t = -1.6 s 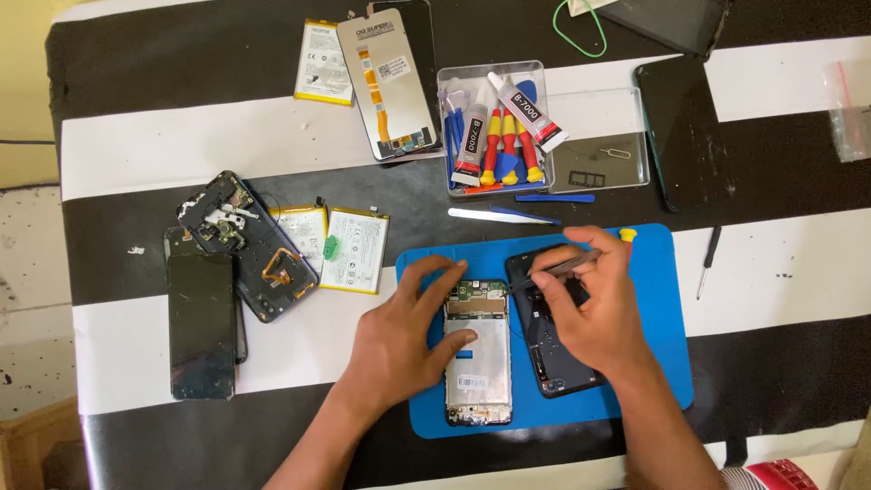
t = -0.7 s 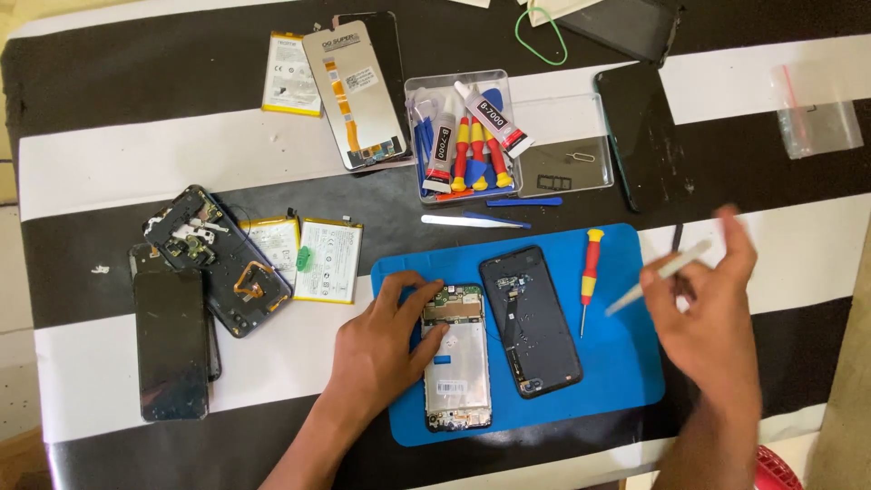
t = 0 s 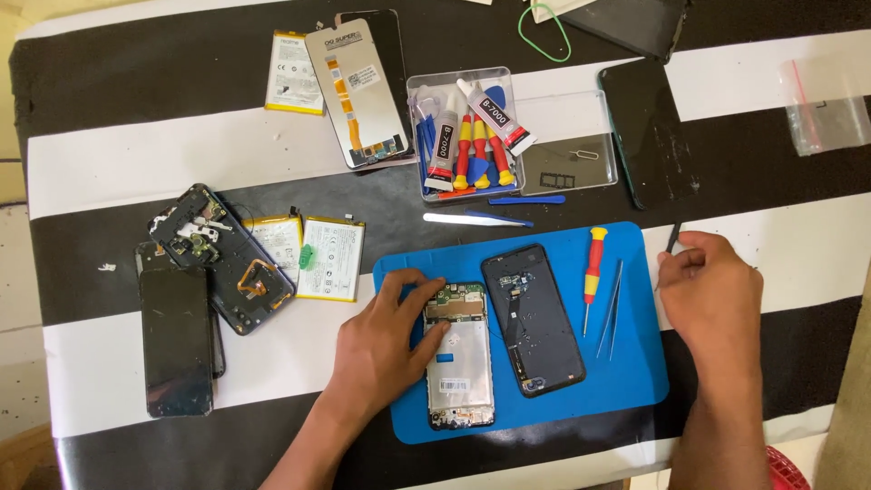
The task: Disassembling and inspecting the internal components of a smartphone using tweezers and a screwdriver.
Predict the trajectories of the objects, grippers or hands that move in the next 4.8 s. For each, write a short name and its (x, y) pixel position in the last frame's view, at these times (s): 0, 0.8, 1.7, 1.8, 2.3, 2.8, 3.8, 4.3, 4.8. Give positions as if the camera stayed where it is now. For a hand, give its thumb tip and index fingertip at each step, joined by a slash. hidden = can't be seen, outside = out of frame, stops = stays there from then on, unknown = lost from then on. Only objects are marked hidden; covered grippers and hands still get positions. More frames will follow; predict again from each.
metal tweezers: (611, 308) (613, 304) (308, 294) (298, 280) (398, 290) (404, 291) (398, 286) (387, 280) (387, 281)
thin black-handled pry tool: (670, 249) hidden (526, 310) (551, 300) (473, 351) stops
left hand: (446, 323)/(438, 279) (427, 312)/(420, 274) (327, 287)/(334, 283) (293, 279)/(307, 270) (407, 289)/(409, 279) (416, 289)/(417, 280) (408, 283)/(408, 276) (392, 277)/(395, 270) (393, 277)/(396, 270)
right hand: (670, 255)/(683, 240) (614, 330)/(626, 320) (519, 324)/(500, 304) (546, 314)/(531, 299) (484, 381)/(483, 359) stops

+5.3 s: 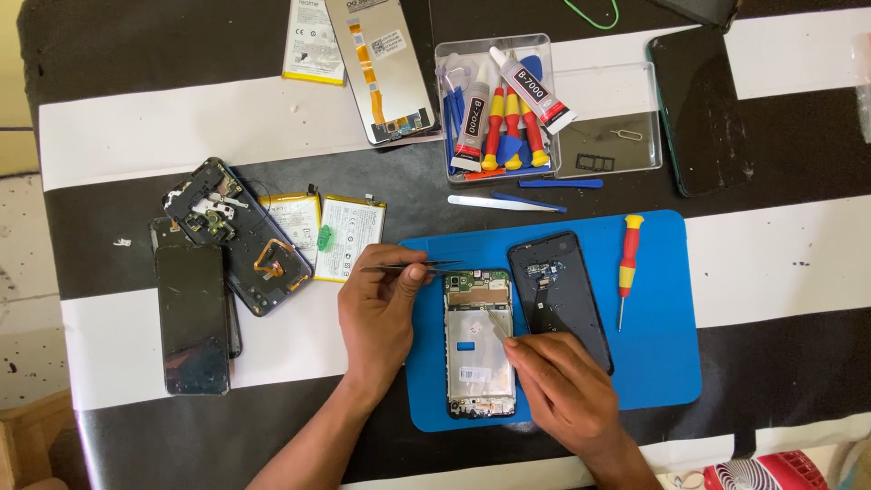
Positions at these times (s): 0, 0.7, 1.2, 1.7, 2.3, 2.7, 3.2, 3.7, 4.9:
metal tweezers: (411, 267) (413, 267) (412, 267) (414, 268) (418, 267) (420, 267) (418, 272) (421, 267) (435, 268)
left hand: (419, 264)/(422, 258) (421, 265)/(423, 257) (422, 264)/(424, 257) (423, 266)/(425, 258) (428, 266)/(429, 259) (430, 266)/(431, 259) (433, 270)/(433, 261) (433, 257)/(434, 263) (447, 258)/(450, 264)

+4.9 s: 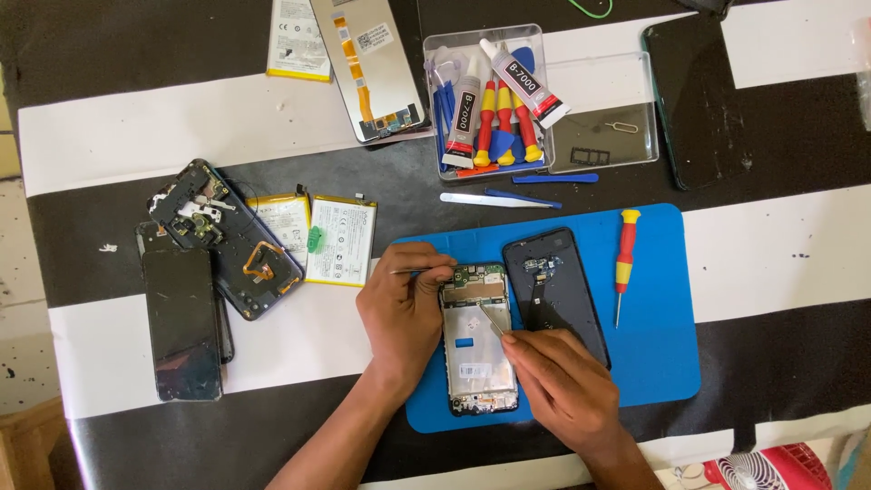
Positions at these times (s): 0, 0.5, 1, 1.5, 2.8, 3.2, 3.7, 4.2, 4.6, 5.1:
metal tweezers: (427, 268) (425, 275) (418, 280) (423, 279) (427, 280) (425, 279) (450, 305) stops
left hand: (439, 258)/(442, 264) (440, 261)/(447, 269) (433, 266)/(436, 273) (437, 264)/(442, 275) (437, 265)/(442, 275) (438, 265)/(441, 272) (462, 293)/(464, 303) (463, 293)/(470, 301) stops
right hand: (504, 369)/(509, 344) (503, 369)/(507, 345) (503, 367)/(508, 342) (503, 366)/(508, 342) (502, 365)/(507, 342) (507, 350)/(505, 330) (508, 351)/(511, 333) (514, 344)/(510, 330) (511, 341)/(507, 325) (503, 353)/(506, 336)

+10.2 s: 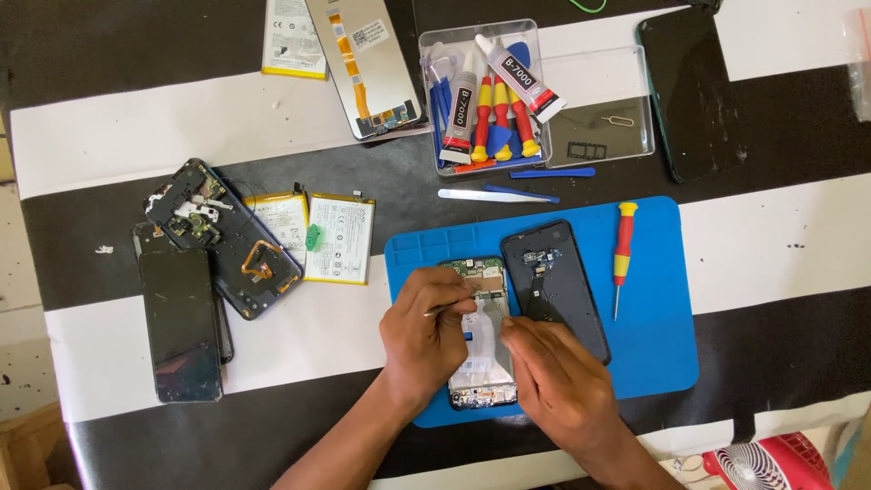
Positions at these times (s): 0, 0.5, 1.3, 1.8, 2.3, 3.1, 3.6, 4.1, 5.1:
thin black-handled pry tool: (504, 317) (500, 312) (501, 312) (502, 308) (505, 309) (553, 298) (542, 285) (537, 287) (519, 293)
right hand: (499, 353)/(506, 331) (506, 340)/(504, 327) (506, 338)/(506, 327) (510, 328)/(508, 322) (513, 325)/(512, 315) (563, 305)/(564, 299) (552, 277)/(543, 290) (549, 280)/(538, 294) (522, 308)/(535, 298)

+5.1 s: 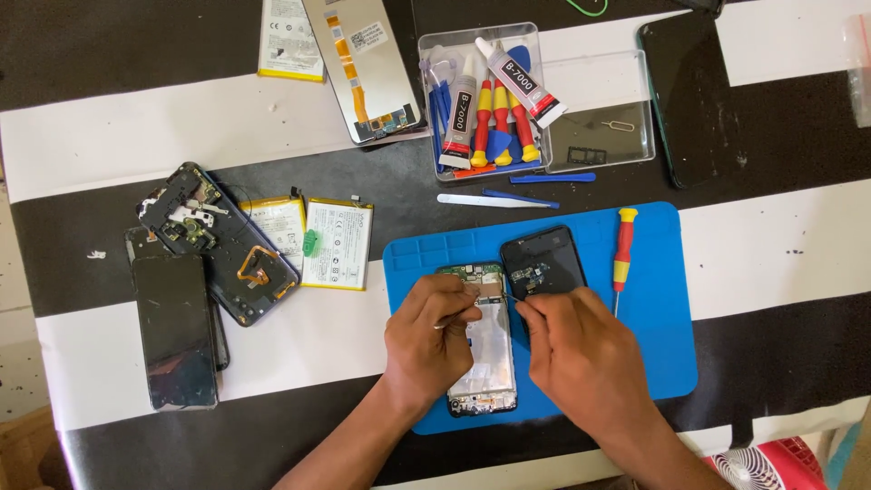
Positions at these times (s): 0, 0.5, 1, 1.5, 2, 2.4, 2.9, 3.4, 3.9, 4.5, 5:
metal tweezers: (453, 318) (455, 318) (440, 312) (420, 308) (387, 291) (396, 291) (388, 291) (356, 284) (376, 290) (386, 298) (410, 306)
thin black-handled pry tool: (517, 301) (529, 288) (524, 274) (519, 276) (482, 282) (478, 277) (482, 281) (499, 284) (503, 286) (485, 310) (493, 308)
left hand: (467, 299)/(471, 304) (466, 301)/(471, 307) (454, 291)/(454, 303) (444, 292)/(449, 296) (411, 274)/(419, 279) (418, 273)/(421, 279) (412, 272)/(417, 278) (378, 267)/(388, 277) (392, 276)/(401, 288) (402, 283)/(412, 291) (416, 291)/(422, 306)
right hand: (521, 316)/(534, 306) (537, 302)/(541, 291) (531, 284)/(532, 274) (530, 279)/(524, 278) (486, 283)/(482, 284) (482, 278)/(480, 277) (488, 284)/(486, 282) (506, 286)/(506, 286) (503, 302)/(512, 283) (489, 332)/(498, 311) (497, 315)/(507, 303)

